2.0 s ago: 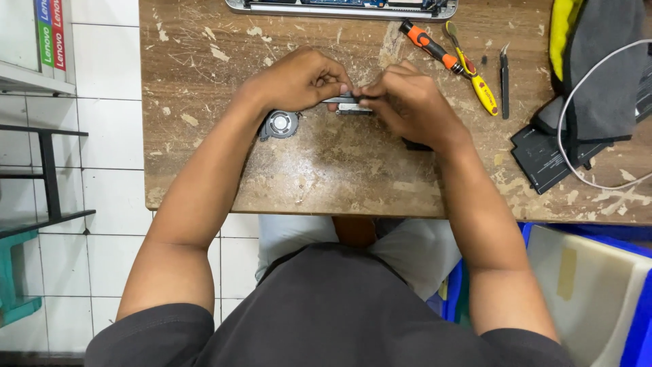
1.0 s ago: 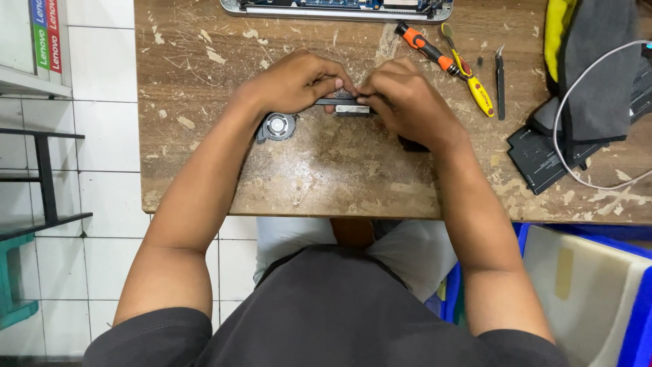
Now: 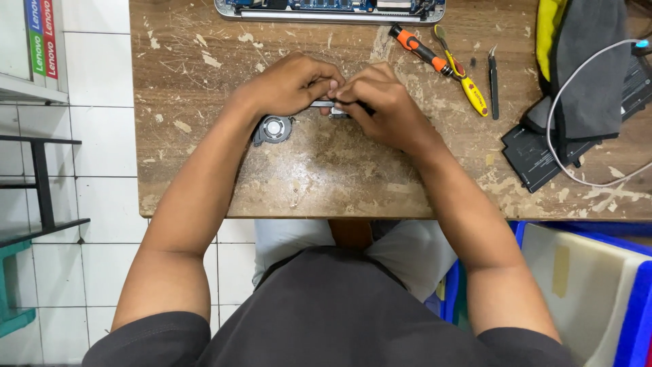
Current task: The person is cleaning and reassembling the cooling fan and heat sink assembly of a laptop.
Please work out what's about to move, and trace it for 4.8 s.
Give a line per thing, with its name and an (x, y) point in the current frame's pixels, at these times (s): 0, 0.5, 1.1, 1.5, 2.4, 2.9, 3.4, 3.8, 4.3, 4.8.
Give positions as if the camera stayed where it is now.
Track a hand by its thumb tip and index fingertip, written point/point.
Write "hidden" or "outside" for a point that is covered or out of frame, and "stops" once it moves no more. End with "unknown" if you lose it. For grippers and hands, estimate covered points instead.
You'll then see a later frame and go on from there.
small black hand tool: hidden (376, 96) (383, 89) (384, 85) (386, 86) (387, 90) stops
left hand: (333, 90)/(342, 96) (338, 96)/(347, 93) (337, 99)/(345, 97) (336, 98)/(344, 98) (330, 101)/(341, 100) stops
right hand: (337, 106)/(344, 104) (358, 104)/(365, 101) (368, 93)/(380, 93) (371, 86)/(385, 87) (376, 93)/(371, 94) (371, 98)/(367, 100) (372, 98)/(368, 103) (372, 99)/(369, 104) (377, 98)/(371, 102) (367, 98)/(359, 98)

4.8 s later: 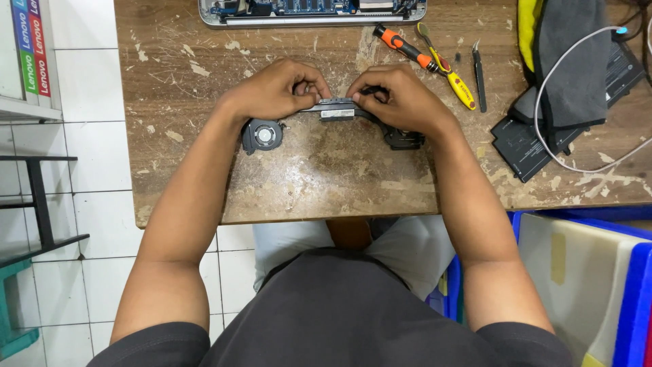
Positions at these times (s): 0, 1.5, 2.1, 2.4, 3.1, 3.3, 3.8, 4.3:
small black hand tool: (374, 91) (374, 101) (372, 100) (372, 101) (382, 91) (383, 90) (368, 84) (357, 92)
left hand: (316, 103)/(328, 100) (318, 127)/(323, 105) (320, 127)/(323, 104) (321, 126)/(323, 103) (326, 105)/(324, 105) (325, 105)/(323, 106) (330, 105)/(317, 107) (322, 104)/(322, 106)
right hand: (354, 98)/(347, 99) (354, 123)/(346, 102) (353, 122)/(346, 103) (352, 119)/(348, 103) (354, 103)/(355, 94) (355, 103)/(355, 93) (367, 92)/(346, 85) (340, 103)/(340, 92)

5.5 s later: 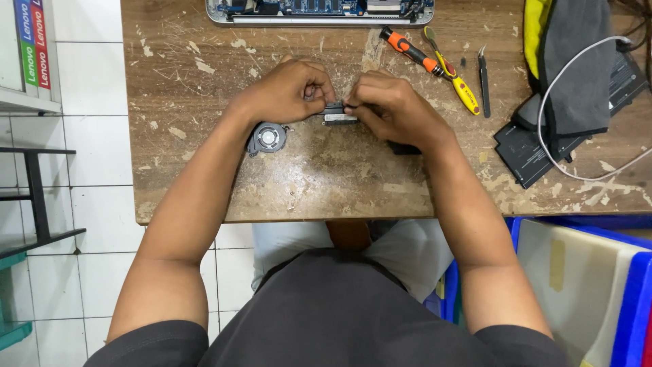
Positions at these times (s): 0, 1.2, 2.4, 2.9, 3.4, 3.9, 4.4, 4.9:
small black hand tool: (365, 106) (372, 97) (423, 46) (409, 49) (403, 53) (399, 54) (358, 101) (365, 95)
left hand: (328, 106)/(328, 106) (336, 126)/(330, 105) (321, 120)/(327, 117) (324, 134)/(333, 99) (323, 133)/(337, 101) (325, 134)/(334, 100) (307, 101)/(322, 95) (309, 105)/(323, 93)
right hand: (344, 110)/(357, 112) (348, 102)/(358, 100) (405, 48)/(419, 51) (392, 56)/(407, 54) (387, 60)/(404, 58) (386, 60)/(402, 58) (345, 111)/(353, 106) (346, 102)/(357, 101)

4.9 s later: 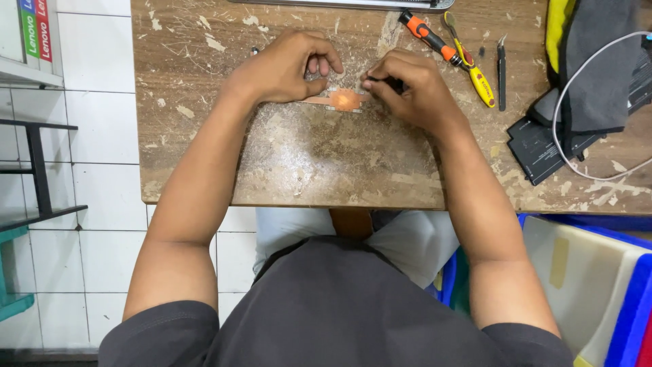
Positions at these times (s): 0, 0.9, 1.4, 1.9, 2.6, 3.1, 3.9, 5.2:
laptop heat sink with two fans: (344, 100) (344, 100) (343, 100) (325, 101) (338, 100) (339, 99) (340, 100) (345, 100)
small black hand tool: (381, 81) (374, 97) (371, 99) (354, 99) (346, 84) (356, 83) (358, 79) (376, 74)
right hand: (361, 86)/(372, 86) (356, 111)/(366, 106) (355, 114)/(370, 110) (325, 108)/(337, 106) (323, 92)/(341, 90) (329, 85)/(346, 87) (334, 84)/(351, 86) (359, 79)/(374, 80)

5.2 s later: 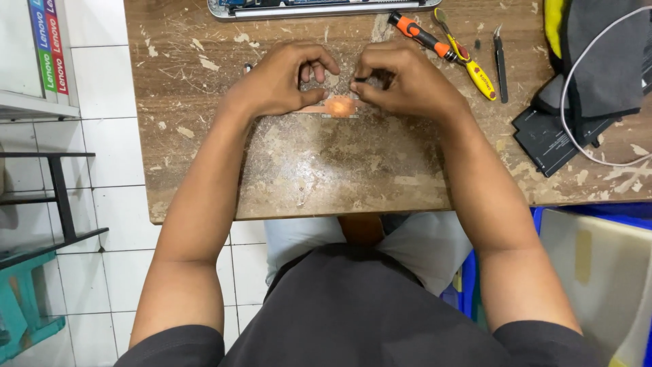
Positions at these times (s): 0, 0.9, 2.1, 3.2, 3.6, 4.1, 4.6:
left hand: (323, 96)/(335, 76) (322, 97)/(336, 75) (323, 98)/(336, 77) (324, 96)/(335, 76) (324, 97)/(335, 76) (326, 95)/(335, 75) (324, 50)/(315, 6)
right hand: (350, 85)/(365, 85) (350, 95)/(367, 89) (346, 87)/(363, 81) (348, 87)/(369, 81) (348, 97)/(364, 88) (348, 82)/(348, 78) (345, 123)/(341, 91)

